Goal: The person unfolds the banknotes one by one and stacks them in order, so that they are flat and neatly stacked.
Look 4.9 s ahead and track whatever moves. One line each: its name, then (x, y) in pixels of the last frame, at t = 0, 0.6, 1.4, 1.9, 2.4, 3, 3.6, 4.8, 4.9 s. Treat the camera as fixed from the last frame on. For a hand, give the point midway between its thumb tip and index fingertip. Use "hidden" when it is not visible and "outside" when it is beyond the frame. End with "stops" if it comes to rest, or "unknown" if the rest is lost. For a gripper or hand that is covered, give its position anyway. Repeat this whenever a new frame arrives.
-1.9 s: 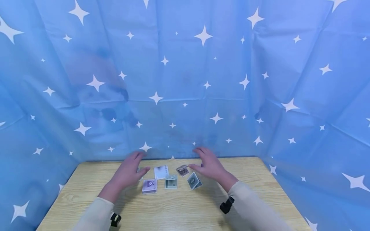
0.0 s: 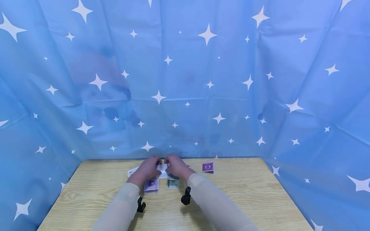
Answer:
pale blue 10 banknote: (164, 171) (164, 167) (172, 167) (177, 176) (177, 172) (184, 178) (185, 184) (188, 184) (188, 184)
left hand: (166, 169) (165, 163) (174, 161) (178, 168) (178, 166) (185, 177) (188, 177) stops
right hand: (169, 168) (170, 163) (178, 160) (183, 167) (187, 173) (190, 171) (193, 180) (196, 180) (196, 180)

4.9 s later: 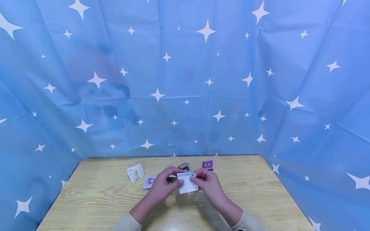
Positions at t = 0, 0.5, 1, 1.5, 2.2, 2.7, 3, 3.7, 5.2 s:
pale blue 10 banknote: (187, 182) (185, 182) (184, 185) (186, 189) (188, 199) (188, 200) (188, 200) (188, 201) (180, 202)
left hand: (189, 176) (183, 176) (183, 179) (185, 182) (187, 195) (187, 197) (186, 197) (184, 198) (154, 176)
right hand: (195, 178) (200, 178) (201, 179) (196, 182) (197, 194) (196, 195) (196, 196) (198, 195) (170, 178)

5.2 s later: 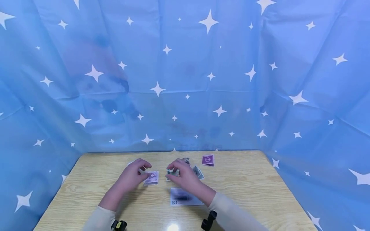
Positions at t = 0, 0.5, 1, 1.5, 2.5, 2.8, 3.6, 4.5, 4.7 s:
light purple 5 banknote: (152, 178) (152, 178) (151, 178) (152, 178) (151, 175) (152, 171) (161, 170) (173, 176) (174, 176)
left hand: (155, 171) (155, 172) (155, 175) (155, 177) (155, 170) (155, 165) (162, 168) (175, 171) (177, 171)
right hand: (171, 174) (156, 171) (157, 177) (158, 178) (156, 172) (160, 167) (169, 164) (180, 169) (183, 171)

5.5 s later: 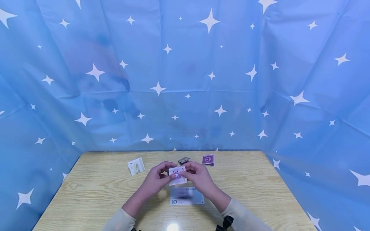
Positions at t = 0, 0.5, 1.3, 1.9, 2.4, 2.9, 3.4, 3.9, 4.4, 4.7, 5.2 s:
light purple 5 banknote: (177, 176) (180, 177) (178, 177) (181, 181) (182, 182) (184, 188) (186, 193) stops
left hand: (181, 171) (182, 172) (179, 172) (182, 174) (184, 176) (185, 182) (185, 188) (185, 190) stops
right hand: (185, 171) (188, 173) (194, 173) (191, 173) (192, 175) (194, 181) (195, 187) (195, 188) stops

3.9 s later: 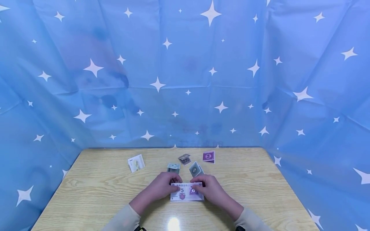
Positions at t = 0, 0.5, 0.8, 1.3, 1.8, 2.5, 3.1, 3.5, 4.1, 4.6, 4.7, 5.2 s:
left hand: (185, 187) (185, 188) (185, 189) (185, 189) (185, 189) (184, 187) (177, 176) (175, 166) (178, 164) (178, 167) stops
right hand: (196, 186) (195, 188) (196, 188) (196, 188) (196, 188) (198, 186) (194, 179) (184, 168) (180, 165) (180, 167) stops

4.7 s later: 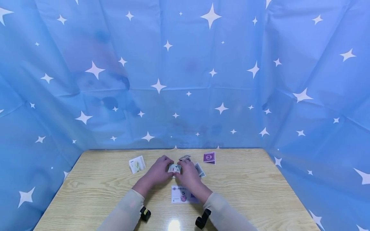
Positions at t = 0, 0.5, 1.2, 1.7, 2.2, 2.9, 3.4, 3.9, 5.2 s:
pale green banknote: (175, 169) (175, 169) (175, 166) (176, 163) (179, 165) (178, 171) (179, 170) (180, 171) (182, 171)
left hand: (178, 168) (178, 170) (177, 161) (176, 161) (179, 166) stops
right hand: (180, 169) (180, 170) (182, 165) (184, 164) (186, 162) (184, 167) (185, 166) (188, 167) (197, 167)

